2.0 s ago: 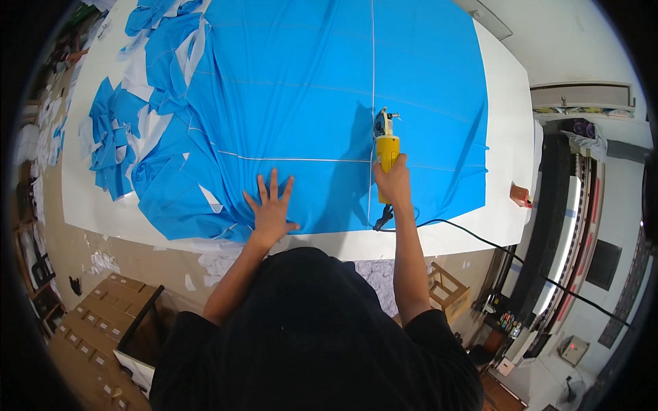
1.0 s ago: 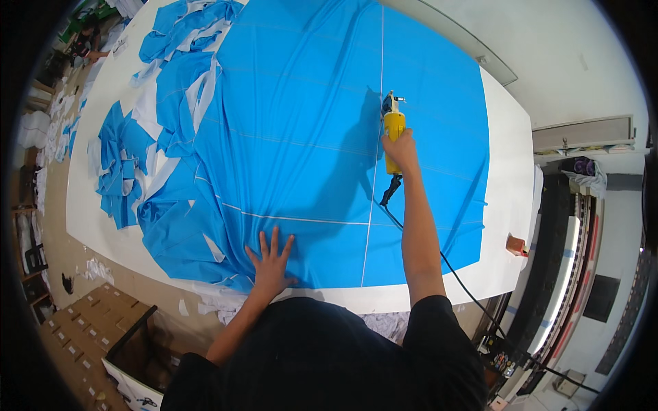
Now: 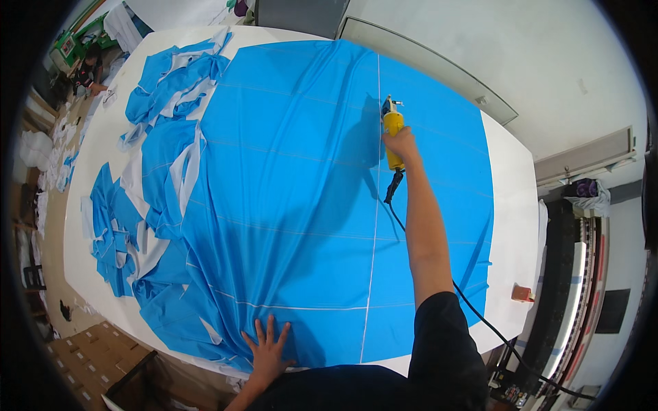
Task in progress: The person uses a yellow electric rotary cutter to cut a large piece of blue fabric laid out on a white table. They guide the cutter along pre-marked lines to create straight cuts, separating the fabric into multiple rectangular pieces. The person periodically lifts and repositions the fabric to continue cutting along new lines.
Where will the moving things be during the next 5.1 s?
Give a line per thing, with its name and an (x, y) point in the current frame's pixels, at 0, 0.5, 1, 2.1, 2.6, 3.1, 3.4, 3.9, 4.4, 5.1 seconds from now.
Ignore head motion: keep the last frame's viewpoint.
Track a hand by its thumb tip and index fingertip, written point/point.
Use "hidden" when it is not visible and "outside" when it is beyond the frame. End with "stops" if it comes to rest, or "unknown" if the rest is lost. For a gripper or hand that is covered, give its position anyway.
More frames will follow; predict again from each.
yellow electric rotary cutter: (393, 123) (390, 104) (411, 162) (428, 310) (418, 314) (374, 341) (362, 342) (370, 301) (370, 284) (374, 266)
large blue fabric with marked lines: (324, 190) (323, 179) (320, 184) (283, 245) (289, 253) (283, 268) (272, 269) (278, 264) (271, 264) hidden
long blue and white fabric offcut: (180, 313) (180, 313) (180, 313) (164, 303) (172, 303) (171, 321) stops
left hand: (294, 365)/(287, 326) (290, 363)/(287, 328) (290, 301)/(267, 269) (233, 206)/(217, 189) (274, 248)/(257, 216) (286, 300)/(277, 251) (286, 307)/(281, 257) (286, 309)/(282, 260) (285, 272)/(257, 226) unknown
right hand: (383, 133)/(405, 132) (380, 114)/(402, 111) (404, 168)/(414, 171) (420, 321)/(425, 315) (409, 325)/(419, 318) (364, 357)/(382, 348) (356, 357)/(372, 349) (362, 314)/(379, 308) (362, 299)/(380, 294) (367, 282)/(384, 276)

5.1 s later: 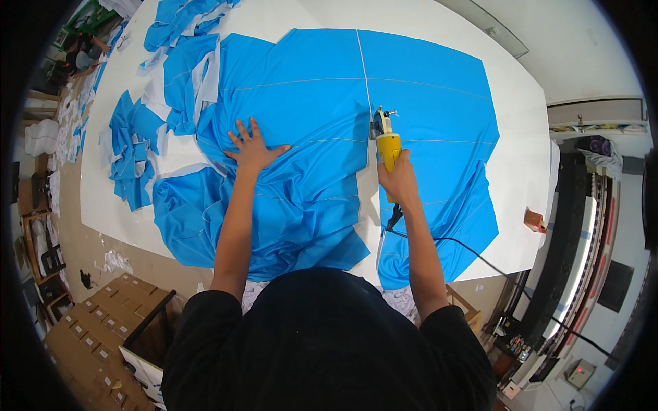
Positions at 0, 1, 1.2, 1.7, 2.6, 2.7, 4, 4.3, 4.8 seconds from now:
yellow electric rotary cutter: (389, 147) (381, 87) (378, 73) (374, 46) (506, 205) (508, 236) (508, 248) stops
large blue fabric with marked lines: hidden (296, 145) (297, 144) (283, 150) (264, 159) (262, 155) (263, 183) (299, 176) (404, 126)
wide blue fabric panel: (437, 144) (437, 144) (437, 144) (437, 144) (437, 144) (437, 144) (448, 116) (526, 125) (526, 125)
right hand: (382, 162)/(399, 159) (375, 100)/(394, 98) (372, 87)/(392, 85) (369, 57)/(390, 54) (497, 200)/(493, 204) (504, 230)/(497, 231) (498, 124)/(497, 118) (444, 184)/(450, 173) (498, 189)/(502, 181)

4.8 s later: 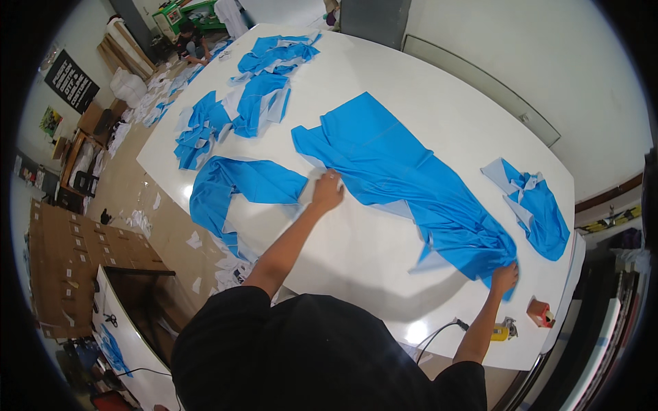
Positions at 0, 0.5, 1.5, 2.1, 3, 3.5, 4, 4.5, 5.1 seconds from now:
yellow electric rotary cutter: (499, 332) (499, 332) (499, 332) (498, 327) (415, 329) (308, 300) (318, 295) (321, 286) (333, 250)
large blue fabric with marked lines: (406, 180) (418, 219) (420, 190) (411, 208) (411, 208) (407, 215) (406, 218) (404, 217) (402, 214)
long blue and white fabric offcut: (226, 190) (226, 190) (226, 190) (219, 191) (206, 194) stops
left hand: (345, 187)/(344, 173) (336, 209)/(335, 196) (338, 173)/(333, 154) (284, 202)/(280, 184) (258, 169)/(249, 150) (297, 240)/(308, 199) stops
right hand: (500, 267)/(507, 260) (506, 261)/(514, 263) (489, 251)/(502, 251) (501, 316)/(506, 328) (417, 334)/(419, 328) (303, 313)/(321, 312) (309, 306)/(326, 309) (313, 298)/(330, 303) (329, 266)/(346, 270)

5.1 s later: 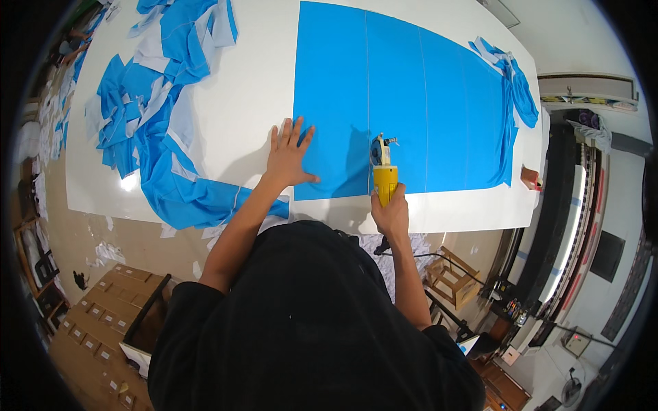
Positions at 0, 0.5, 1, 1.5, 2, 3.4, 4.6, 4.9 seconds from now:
yellow electric rotary cutter: (385, 178) (386, 136) (385, 90) (383, 54) (379, 25) (438, 234) (445, 173) (447, 146)
large blue fabric with marked lines: (401, 108) (402, 100) (404, 99) (407, 93) (402, 92) (443, 119) hidden hidden
rectangular blue fabric strip: hidden hidden hidden hidden (329, 75) (263, 94) stops
left hand: (316, 182)/(312, 127) (317, 183)/(312, 128) (317, 184)/(313, 129) (317, 183)/(314, 129) (318, 186)/(313, 129) (373, 182)/(381, 132) unknown
right hand: (376, 193)/(392, 190) (378, 152)/(394, 151) (377, 106)/(395, 107) (377, 69)/(395, 70) (372, 39)/(391, 40) (427, 244)/(440, 239) (431, 185)/(444, 182) (433, 157)/(446, 155)

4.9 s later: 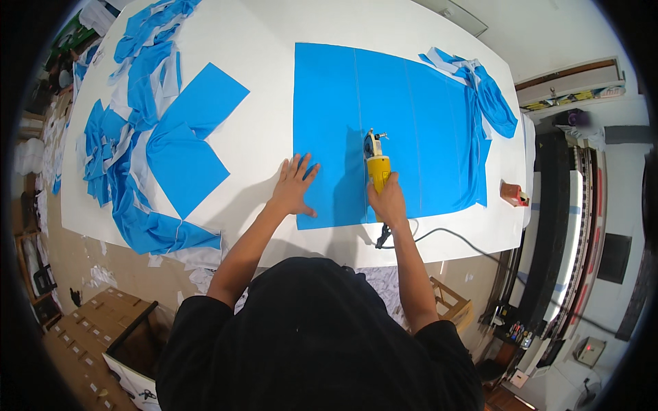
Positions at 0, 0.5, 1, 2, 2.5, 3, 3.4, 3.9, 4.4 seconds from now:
yellow electric rotary cutter: (378, 170) (376, 119) (373, 83) (425, 107) (429, 235) (375, 271) (361, 264) (361, 251) (363, 207)
large blue fabric with marked lines: hidden (385, 127) (383, 122) (417, 129) (417, 138) (384, 152) (378, 154) hidden hidden
rectangular blue fabric strip: hidden hidden (325, 125) (252, 124) (227, 138) stops
right hand: (371, 184)/(388, 180) (368, 130)/(385, 129) (366, 92)/(384, 91) (417, 113)/(428, 117) (421, 245)/(434, 243) (369, 286)/(386, 276) (353, 278)/(369, 274) (351, 265)/(368, 260) (354, 221)/(372, 218)

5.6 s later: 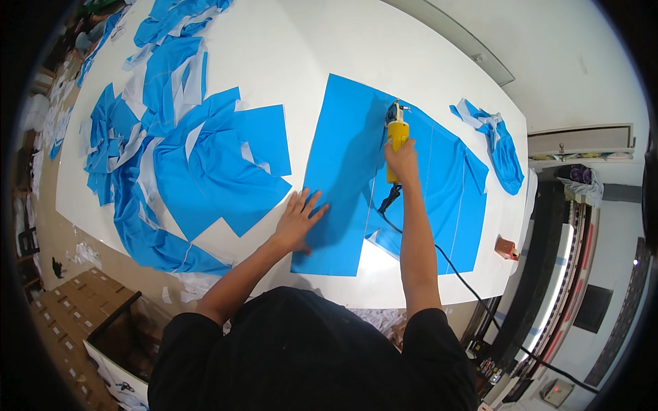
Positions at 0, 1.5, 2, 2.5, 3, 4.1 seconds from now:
yellow electric rotary cutter: (397, 135) (431, 292) (401, 298) (382, 307) (375, 309) (332, 315)
large blue fabric with marked lines: (396, 183) (433, 206) (407, 215) (391, 215) (367, 195) (355, 218)
rectangular blue fabric strip: (341, 175) (232, 160) stops
left hand: (308, 253)/(327, 206) (365, 226)/(378, 185) (305, 273)/(310, 261) (326, 224)/(332, 192) (322, 134)/(316, 105) (273, 273)/(286, 224)
right hand: (388, 142)/(404, 146) (424, 299)/(428, 300) (392, 308)/(400, 306) (373, 316)/(383, 315) (364, 320)/(379, 316) (322, 327)/(339, 323)

